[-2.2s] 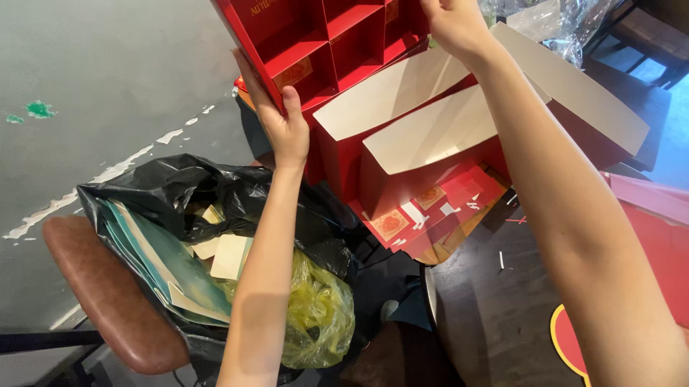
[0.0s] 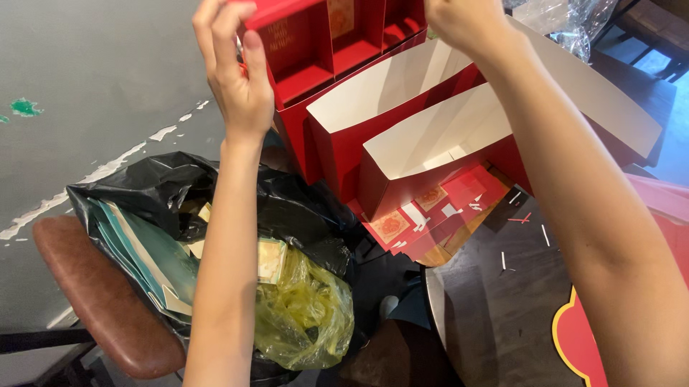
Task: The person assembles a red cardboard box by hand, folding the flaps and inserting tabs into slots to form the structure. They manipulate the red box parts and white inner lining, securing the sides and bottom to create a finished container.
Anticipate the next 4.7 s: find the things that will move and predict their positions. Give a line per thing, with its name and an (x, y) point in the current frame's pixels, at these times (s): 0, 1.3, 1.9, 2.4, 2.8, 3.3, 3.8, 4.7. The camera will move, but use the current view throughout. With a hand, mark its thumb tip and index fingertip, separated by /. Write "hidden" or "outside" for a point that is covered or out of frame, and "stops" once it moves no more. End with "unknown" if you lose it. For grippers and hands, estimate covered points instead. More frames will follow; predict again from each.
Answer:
red box with compartment dividers: (339, 45) (367, 55) (374, 56) (371, 65) (376, 60) (378, 72) (372, 83) (377, 70)
left hand: (255, 36)/(250, 15) (303, 94)/(317, 61) (308, 95)/(343, 68) (312, 106)/(343, 81) (334, 86)/(342, 72) (407, 58)/(428, 25) (407, 60)/(399, 57) (335, 123)/(323, 101)
right hand: (447, 10)/(425, 7) (432, 24)/(423, 18) (450, 37)/(396, 8) (448, 39)/(392, 27) (449, 42)/(393, 23) (454, 28)/outside (444, 38)/(421, 35) (496, 16)/outside

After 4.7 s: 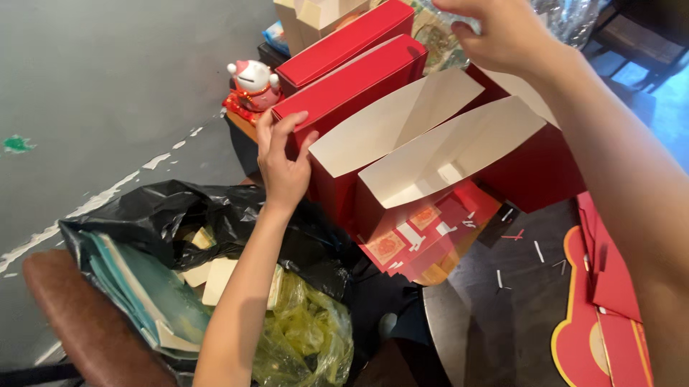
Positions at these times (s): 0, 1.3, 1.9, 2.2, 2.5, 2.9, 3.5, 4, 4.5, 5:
red box with compartment dividers: (350, 86) (433, 139) hidden hidden hidden hidden hidden hidden hidden hidden
red and white foldable cardboard box blank: (616, 274) (616, 274) (591, 263) (509, 300) (531, 302) (540, 288) (536, 311) (527, 310) (508, 313) (498, 315)
left hand: (314, 137)/(301, 117) (398, 330)/(402, 314) (617, 308)/(612, 271) (500, 372)/(516, 381) (470, 378)/outside (550, 355)/(551, 303) (493, 313)/(492, 300) (491, 324)/(469, 330) outside outside
right hand: (457, 28)/(437, 3) outside outside outside outside outside outside outside outside outside

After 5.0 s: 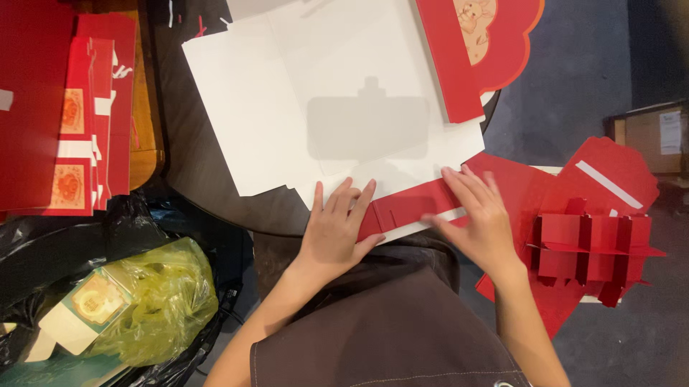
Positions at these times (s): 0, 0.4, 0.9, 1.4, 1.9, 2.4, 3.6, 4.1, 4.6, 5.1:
red and white foldable cardboard box blank: (355, 102) (350, 105) (351, 99) (339, 93) (332, 93) (332, 110) (326, 110) (330, 100) stops
left hand: (381, 240)/(371, 184) (377, 229)/(399, 206) (287, 231)/(299, 209) (318, 210)/(333, 171) (312, 226)/(330, 192) (331, 220)/(337, 182) (344, 208)/(338, 201) (339, 193)/(329, 153) (323, 223)/(330, 206) (317, 217)/(309, 197)
right hand: (428, 213)/(453, 163) (429, 220)/(431, 167) (499, 205)/(559, 190) (461, 191)/(454, 160) (455, 194)/(443, 170) (440, 162)/(445, 165) (410, 181)/(410, 178) (407, 175)/(408, 142) (431, 200)/(416, 183) (422, 174)/(429, 159)

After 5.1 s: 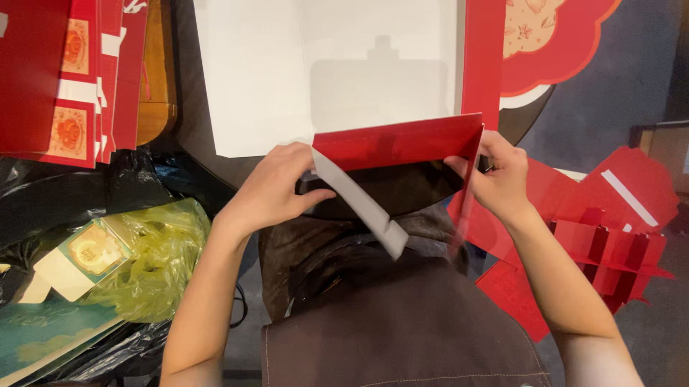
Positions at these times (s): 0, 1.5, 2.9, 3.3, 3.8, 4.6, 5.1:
red and white foldable cardboard box blank: (366, 70) (361, 73) (365, 51) stops
left hand: (331, 194)/(325, 172) (339, 171)/(316, 117) (321, 138)/(298, 85) (338, 123)/(330, 77) (349, 152)/(369, 120) (352, 163)/(361, 137) (359, 145)/(358, 139)
right hand: (446, 159)/(457, 142) (411, 176)/(473, 118) (448, 156)/(448, 117) (426, 138)/(479, 77) (416, 164)/(406, 145) (413, 163)/(403, 146) (384, 161)/(400, 135)

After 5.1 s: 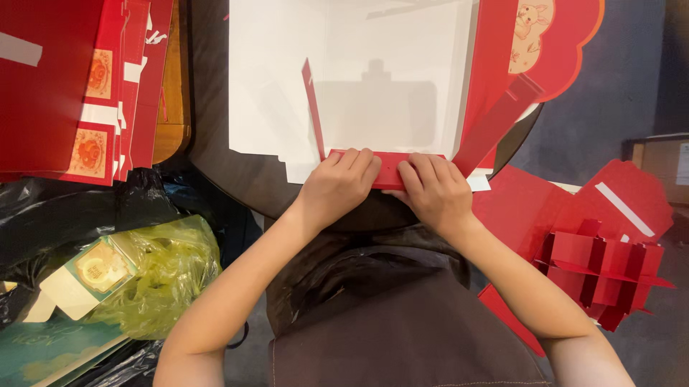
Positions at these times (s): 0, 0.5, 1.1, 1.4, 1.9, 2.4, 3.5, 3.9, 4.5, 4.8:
red and white foldable cardboard box blank: (375, 84) (374, 82) (374, 84) (374, 83) (362, 121) (382, 154) (382, 147) (368, 132) (378, 163) (374, 170)
left hand: (365, 170)/(365, 164) (378, 167)/(370, 162) (386, 173)/(392, 165) (388, 175)/(387, 163) (342, 228)/(354, 218) (345, 91)/(356, 30) (333, 40)/(325, 14) (300, 23)/(313, 21) (323, 84)/(345, 31) (335, 165)/(349, 96)
right hand: (389, 185)/(404, 160) (381, 175)/(409, 160) (405, 181)/(427, 164) (400, 176)/(428, 163) (493, 148)/(526, 117) (453, 64)/(470, 41) (472, 66)/(486, 27) (500, 39)/(488, 34) (468, 111)/(468, 72) (451, 137)/(420, 117)

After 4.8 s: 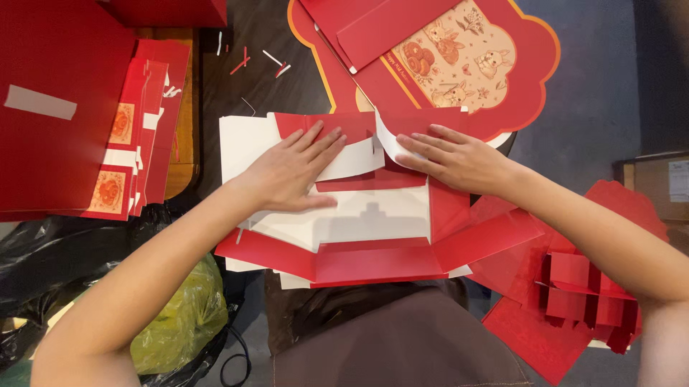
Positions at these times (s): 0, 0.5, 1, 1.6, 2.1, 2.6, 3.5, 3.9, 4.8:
red and white foldable cardboard box blank: (364, 201) (363, 203) (362, 206) (363, 202) (363, 186) (359, 194) (360, 190) (361, 186) (359, 198)
left hand: (328, 197)/(339, 137) (327, 184)/(316, 101) (332, 178)/(355, 147) (341, 139)/(347, 131) (337, 79)/(353, 65) (332, 126)/(362, 98) (330, 93)/(331, 70) (341, 86)/(342, 48) (345, 102)/(343, 100)
right hand: (431, 170)/(402, 153) (430, 164)/(421, 109) (427, 166)/(407, 141) (408, 141)/(411, 135) (411, 82)/(409, 74) (418, 109)/(394, 90) (396, 86)/(399, 64) (382, 76)/(376, 37) (388, 105)/(385, 91)

